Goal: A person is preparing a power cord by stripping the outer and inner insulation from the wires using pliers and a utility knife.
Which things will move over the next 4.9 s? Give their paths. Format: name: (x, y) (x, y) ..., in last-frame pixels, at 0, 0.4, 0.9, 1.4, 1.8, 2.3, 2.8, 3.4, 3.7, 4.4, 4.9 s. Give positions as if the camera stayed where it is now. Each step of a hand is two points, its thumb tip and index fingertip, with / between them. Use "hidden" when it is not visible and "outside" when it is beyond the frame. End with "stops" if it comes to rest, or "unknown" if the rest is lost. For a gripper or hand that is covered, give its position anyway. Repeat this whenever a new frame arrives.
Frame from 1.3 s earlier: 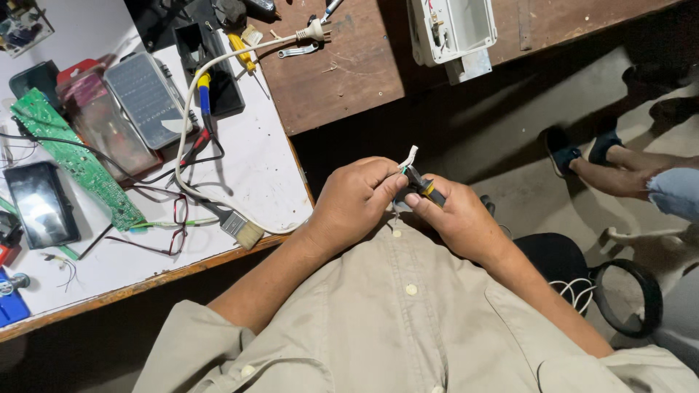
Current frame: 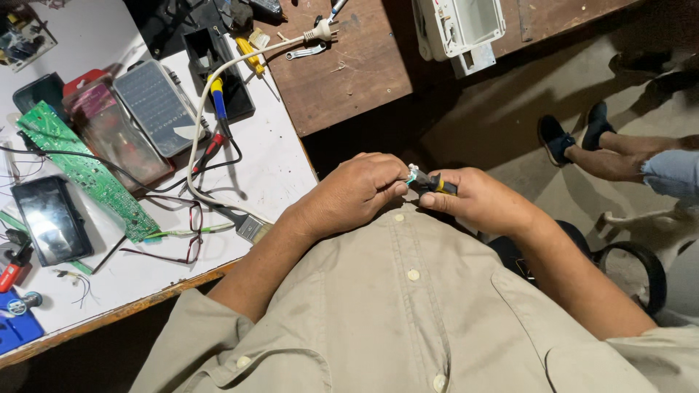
white power cord: (411, 176) (405, 175) (403, 171) (408, 188) (409, 195) (411, 199) (424, 180) (451, 172) (455, 172) (465, 170) (462, 172)
black and yellow cutting pliers: (435, 184) (429, 183) (428, 181) (430, 189) (430, 194) (428, 199) (451, 172) (465, 167) (470, 168) (471, 167) (478, 155)
left hand: (408, 184)/(409, 191) (401, 179)/(399, 189) (399, 179)/(392, 184) (406, 188)/(402, 202) (405, 204)/(397, 208) (409, 205)/(402, 209) (427, 182)/(429, 192) (452, 170)/(456, 182) (454, 170)/(461, 182) (464, 167)/(469, 180) (460, 167)/(464, 182)
right hand: (419, 202)/(423, 203) (420, 199)/(422, 183) (412, 192)/(422, 187) (426, 201)/(416, 180) (437, 205)/(431, 187) (450, 198)/(440, 184) (440, 188)/(440, 170) (469, 171)/(457, 141) (475, 178)/(465, 144) (477, 170)/(471, 158) (462, 171)/(463, 171)

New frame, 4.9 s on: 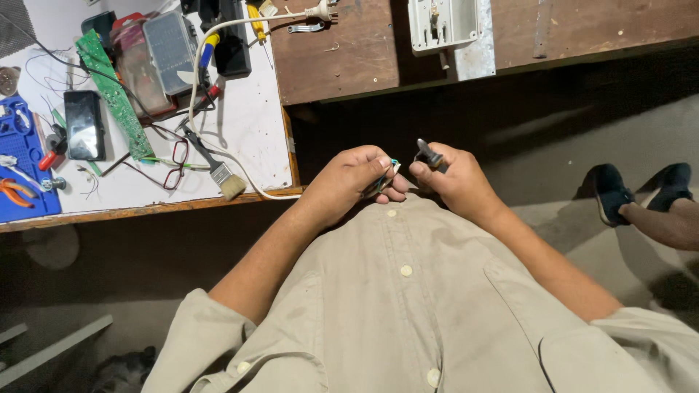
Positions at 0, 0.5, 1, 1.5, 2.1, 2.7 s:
white power cord: (393, 164) (392, 177) (398, 174) (396, 185) (399, 175) (400, 178)
black and yellow cutting pliers: (433, 158) (429, 151) (430, 158) (476, 137) (433, 164) (424, 181)
left hand: (391, 158)/(395, 175) (366, 151)/(398, 164) (402, 178)/(406, 169) (396, 183)/(404, 182) (399, 179)/(409, 187) (399, 175)/(400, 195)
right hand: (412, 170)/(416, 171) (406, 169)/(404, 166) (400, 177)/(401, 169) (442, 147)/(445, 148) (411, 178)/(405, 166) (405, 195)/(399, 177)

